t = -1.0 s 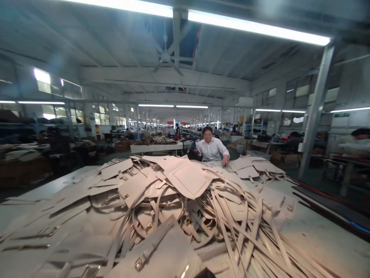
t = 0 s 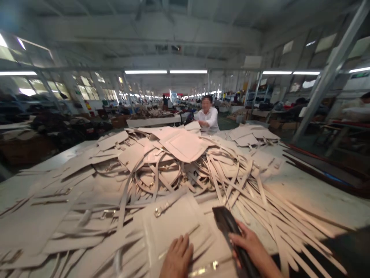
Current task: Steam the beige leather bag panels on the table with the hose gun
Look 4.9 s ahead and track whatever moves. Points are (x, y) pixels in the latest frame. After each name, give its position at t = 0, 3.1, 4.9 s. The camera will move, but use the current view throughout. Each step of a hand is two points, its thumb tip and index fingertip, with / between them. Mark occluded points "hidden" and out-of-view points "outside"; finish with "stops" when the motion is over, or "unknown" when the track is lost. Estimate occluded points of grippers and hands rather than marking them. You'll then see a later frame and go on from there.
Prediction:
black hose gun: (232, 238) (137, 229) hidden
beige leather bag panel: (176, 236) hidden (178, 257)
right hand: (230, 234)/(230, 219) (127, 236)/(127, 233) unknown

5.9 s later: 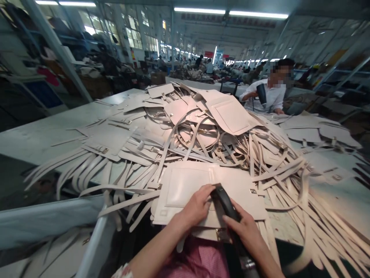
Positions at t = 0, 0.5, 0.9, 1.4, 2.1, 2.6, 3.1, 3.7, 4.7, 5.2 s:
black hose gun: (228, 212) (191, 242) (187, 208) (186, 185) (185, 162) (179, 181) (229, 188) (230, 190) hidden hidden
beige leather bag panel: (202, 197) (212, 198) (210, 202) (186, 168) (188, 188) (204, 194) (200, 194) (201, 195) (263, 133) (249, 126)
left hand: (205, 201)/(213, 188) (157, 212)/(158, 214) (155, 211)/(157, 208) (164, 174)/(164, 168) (165, 177)/(166, 165) (170, 175)/(170, 165) (172, 176)/(168, 168) (174, 176)/(168, 167) (274, 83)/(291, 70) (213, 116)/(212, 104)
right hand: (226, 217)/(227, 199) (194, 274)/(185, 230) (187, 225)/(182, 197) unknown

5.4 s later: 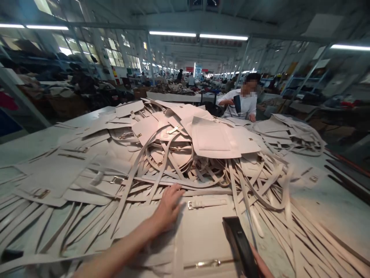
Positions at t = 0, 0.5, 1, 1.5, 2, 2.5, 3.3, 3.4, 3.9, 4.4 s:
black hose gun: hidden (242, 244) (246, 241) (207, 240) (164, 232) (235, 256) (239, 254) (233, 244) (206, 224) (171, 264)
beige leather bag panel: (188, 233) (185, 254) (189, 255) (173, 262) outside (174, 274) (161, 230) stops
left hand: (178, 203)/(185, 190) (176, 263)/(185, 238) (176, 261)/(185, 237) (159, 262)/(165, 243) (155, 265)/(160, 271) (155, 238)/(151, 239) (144, 203)/(140, 206) (144, 203)/(140, 206) (144, 205)/(141, 206) (144, 206)/(141, 205)

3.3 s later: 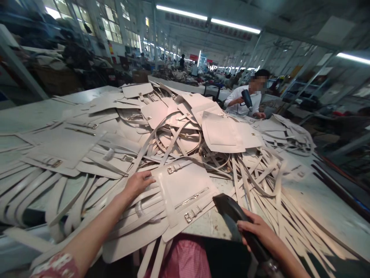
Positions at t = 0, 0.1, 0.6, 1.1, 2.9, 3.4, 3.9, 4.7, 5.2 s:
black hose gun: (239, 221) (235, 214) (214, 197) (186, 223) hidden hidden (216, 249) (176, 229) (253, 263)
beige leather bag panel: (168, 205) (168, 204) (168, 205) (168, 204) (167, 204) (187, 210) (181, 234) (179, 237) (184, 231)
left hand: (154, 179)/(150, 182) (154, 179)/(150, 182) (154, 181)/(150, 182) (154, 182)/(151, 182) (151, 242)/(167, 218) (162, 210)/(167, 205) (164, 231)/(167, 223) (165, 229)/(171, 223) (172, 215)/(167, 222)
right hand: (238, 222)/(233, 207) (235, 216)/(229, 203) (209, 197)/(208, 186) (184, 225)/(179, 211) unknown

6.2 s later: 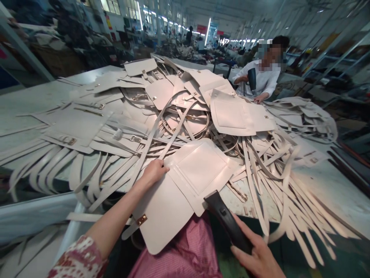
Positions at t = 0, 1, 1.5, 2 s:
black hose gun: (228, 222) (210, 193) (255, 194) (260, 196)
beige leather bag panel: (184, 191) (182, 193) (188, 200) (191, 199)
left hand: (168, 169)/(166, 171) (168, 168)/(167, 170) (175, 178)/(173, 184) (175, 181)/(171, 186)
right hand: (234, 250)/(227, 216) (207, 195)/(206, 176) (251, 184)/(253, 176) (262, 197)/(256, 181)

